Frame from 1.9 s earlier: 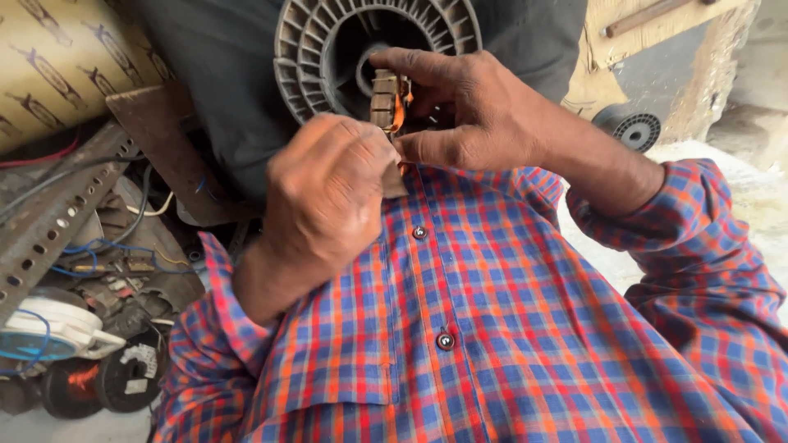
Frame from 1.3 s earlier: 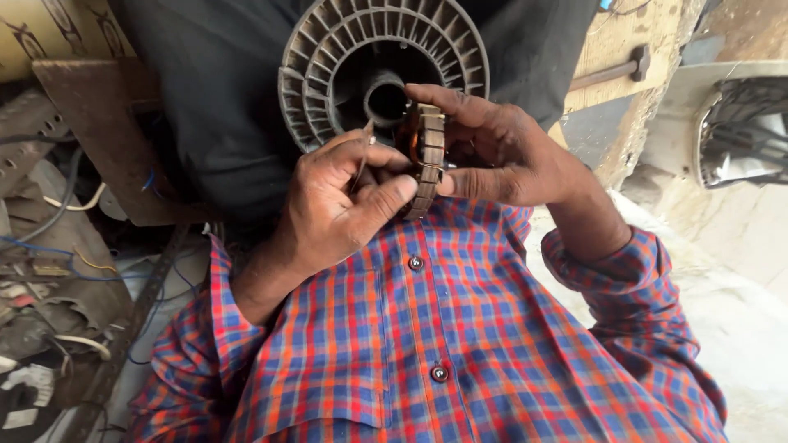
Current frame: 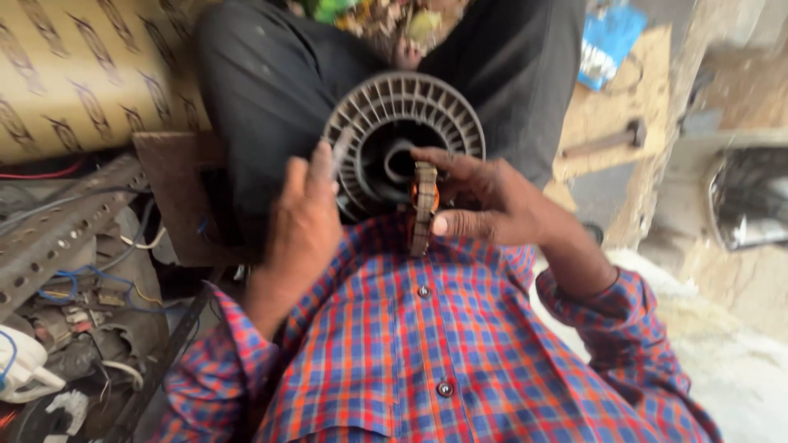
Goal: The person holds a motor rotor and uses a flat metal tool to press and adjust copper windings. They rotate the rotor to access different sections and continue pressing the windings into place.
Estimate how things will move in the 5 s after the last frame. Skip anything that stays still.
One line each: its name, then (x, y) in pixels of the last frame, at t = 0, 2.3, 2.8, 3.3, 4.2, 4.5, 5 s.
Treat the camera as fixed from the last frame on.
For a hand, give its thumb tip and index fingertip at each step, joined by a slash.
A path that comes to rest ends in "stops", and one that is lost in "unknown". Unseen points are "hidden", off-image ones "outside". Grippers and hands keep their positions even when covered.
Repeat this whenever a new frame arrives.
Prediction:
motor rotor with copper windings and shaft: (424, 207) (491, 140) (503, 88) (507, 74) (537, 60) stops
flat metal strip tool: (337, 154) (333, 176) stops
cylindrical steel rod: hidden hidden (455, 147) (469, 112) (458, 147) (493, 123) (481, 132)
right hand: (436, 228)/(418, 151) (586, 97)/(472, 84) (609, 49)/(496, 27) (599, 23)/(511, 5) (636, 17)/outside (639, 19)/outside (647, 31)/outside

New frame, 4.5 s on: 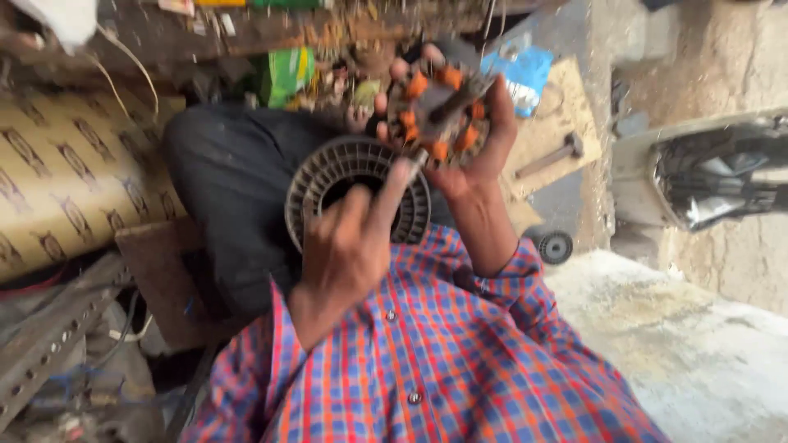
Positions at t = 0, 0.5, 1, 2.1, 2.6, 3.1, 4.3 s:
motor rotor with copper windings and shaft: (437, 118) (440, 117) (438, 116) (437, 144) (371, 168) (372, 217) (366, 213)
cylindrical steel rod: (410, 169) (395, 179) (403, 183) hidden hidden hidden hidden
left hand: (377, 219)/(397, 178) (371, 225)/(373, 199) (362, 216)/(389, 181) unknown
right hand: (501, 75)/(428, 60) (508, 82)/(431, 65) (504, 79)/(428, 60) (485, 105)/(413, 97) (405, 141)/(360, 132) (436, 211)/(447, 178) (384, 236)/(345, 166)

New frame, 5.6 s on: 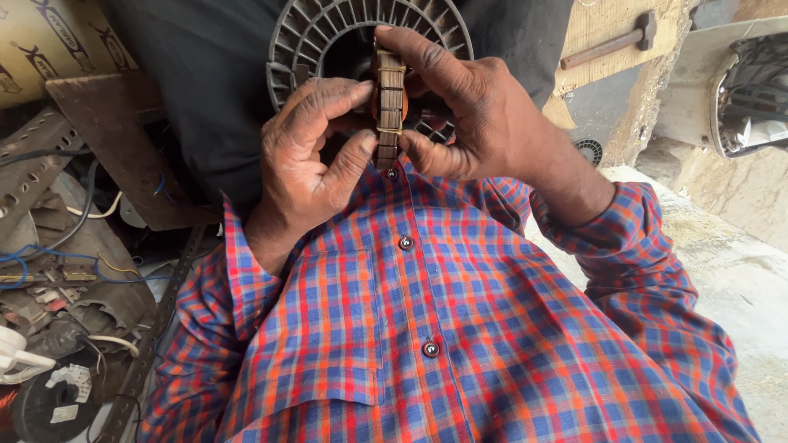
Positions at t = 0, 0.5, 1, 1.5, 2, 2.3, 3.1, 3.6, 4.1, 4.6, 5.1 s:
motor rotor with copper windings and shaft: (389, 108) (408, 122) (404, 126) (446, 120) (399, 81) (406, 84) (383, 90) stops
flat metal strip tool: (302, 101) (302, 101) (291, 127) (283, 149) (261, 117) (332, 96) (374, 128) (376, 126) (380, 125) (379, 127) (374, 121)
left hand: (373, 133)/(364, 92) (381, 133)/(386, 92) (375, 136)/(383, 94) (314, 145)/(289, 108) (281, 112)/(275, 88) (313, 106)/(308, 86) (356, 123)/(348, 110) (350, 117)/(348, 104) (349, 121)/(352, 108) (352, 116)/(349, 110) (342, 114)/(343, 107)
right hand: (398, 155)/(393, 30) (443, 131)/(409, 46) (434, 145)/(405, 56) (462, 141)/(448, 45) (414, 115)/(385, 19) (425, 106)/(385, 14) (430, 123)/(364, 20) (418, 140)/(361, 16) (418, 134)/(361, 20) (422, 137)/(361, 22) (425, 127)/(361, 24)

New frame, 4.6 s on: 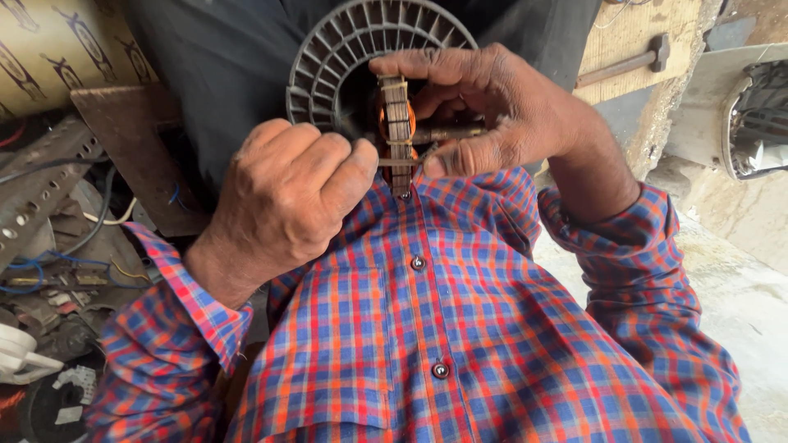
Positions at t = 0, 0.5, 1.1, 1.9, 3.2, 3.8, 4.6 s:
motor rotor with copper windings and shaft: (396, 133) (394, 130) (388, 132) (377, 133) (374, 133) (374, 124) (382, 132)
flat metal strip tool: (390, 162) (385, 155) (271, 210) (283, 227) (301, 260) (360, 255) (276, 252)
left hand: (363, 151)/(360, 145) (353, 148)/(355, 141) (332, 198)/(310, 181) (371, 178)/(368, 171) (381, 186)/(387, 183) (400, 168)/(411, 165) (375, 191)/(366, 183)
right hand: (433, 175)/(376, 61) (436, 165)/(376, 62) (413, 159)/(375, 59) (398, 161)/(364, 67) (396, 163)/(360, 62) (397, 159)/(361, 62) (404, 161)/(369, 62)

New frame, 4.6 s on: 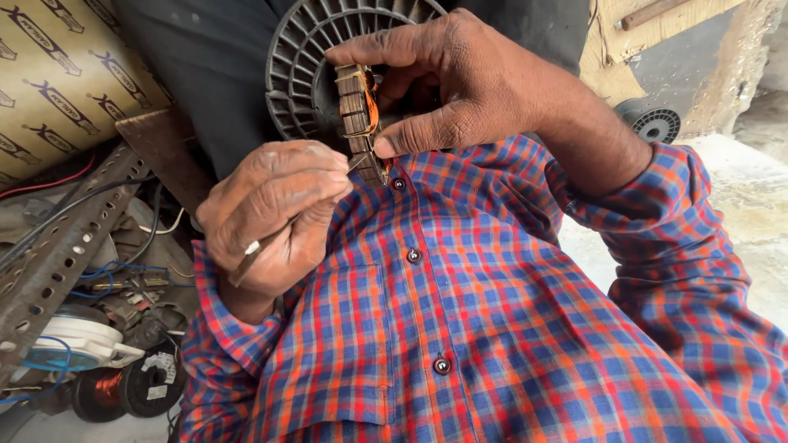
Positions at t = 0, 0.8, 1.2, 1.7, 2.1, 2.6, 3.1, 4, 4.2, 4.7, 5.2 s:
motor rotor with copper windings and shaft: (359, 123) (358, 124) (358, 124) (357, 114) (357, 113) (358, 117) (362, 110) (389, 115) (389, 112) (379, 114) (386, 109)
flat metal strip tool: (255, 256) (290, 254) (280, 240) (310, 234) (328, 239) (312, 229) (331, 223) (333, 118) (339, 118) (274, 124) (327, 122)
left hand: (352, 186)/(337, 179) (358, 170)/(356, 170) (364, 166)/(358, 166) (365, 164)/(363, 164) (365, 162)/(367, 165) (373, 152)/(370, 153) (377, 149)/(373, 153) (378, 128)/(375, 132) (376, 132)/(373, 133) (329, 135)/(331, 130) (368, 131)/(367, 120)
right hand: (386, 150)/(336, 53) (387, 147)/(339, 55) (383, 150)/(337, 55) (377, 146)/(331, 53) (380, 144)/(332, 53) (380, 144)/(335, 55) (385, 143)/(338, 53) (412, 136)/(363, 41) (405, 140)/(354, 41) (418, 140)/(355, 33) (404, 145)/(358, 25)

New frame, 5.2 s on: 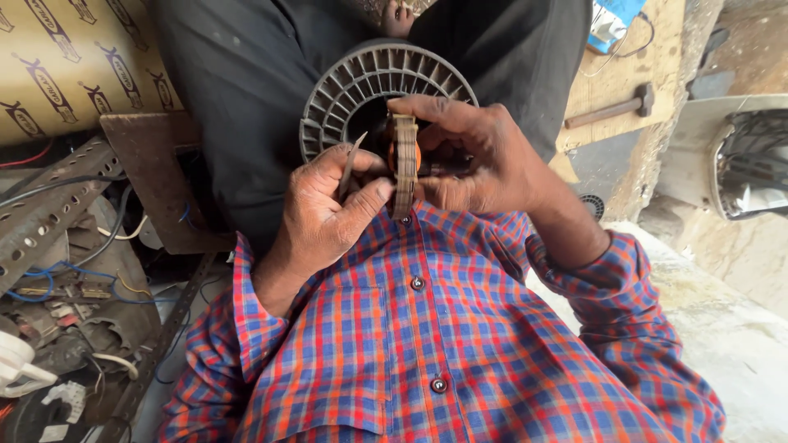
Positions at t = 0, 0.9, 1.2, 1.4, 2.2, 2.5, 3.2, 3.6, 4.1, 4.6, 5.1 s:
flat metal strip tool: (350, 166) (389, 191) (404, 199) (399, 197) (384, 197) (270, 160) (348, 181) (389, 192) stops
left hand: (384, 180)/(383, 171) (382, 185)/(382, 182) (362, 176)/(373, 186) (371, 177)/(379, 179) (349, 192)/(351, 175) (275, 155)/(262, 150) (382, 252)/(390, 240) (390, 200)/(382, 184) (381, 180)/(375, 181) (371, 179)/(374, 168) (373, 179)/(373, 172)
right hand: (417, 196)/(396, 99) (418, 194)/(387, 105) (422, 200)/(392, 109) (426, 212)/(391, 106) (424, 187)/(391, 104) (420, 195)/(389, 105) (424, 193)/(390, 103) (419, 185)/(385, 105) (425, 211)/(392, 106) (414, 194)/(389, 103) (409, 195)/(394, 108)

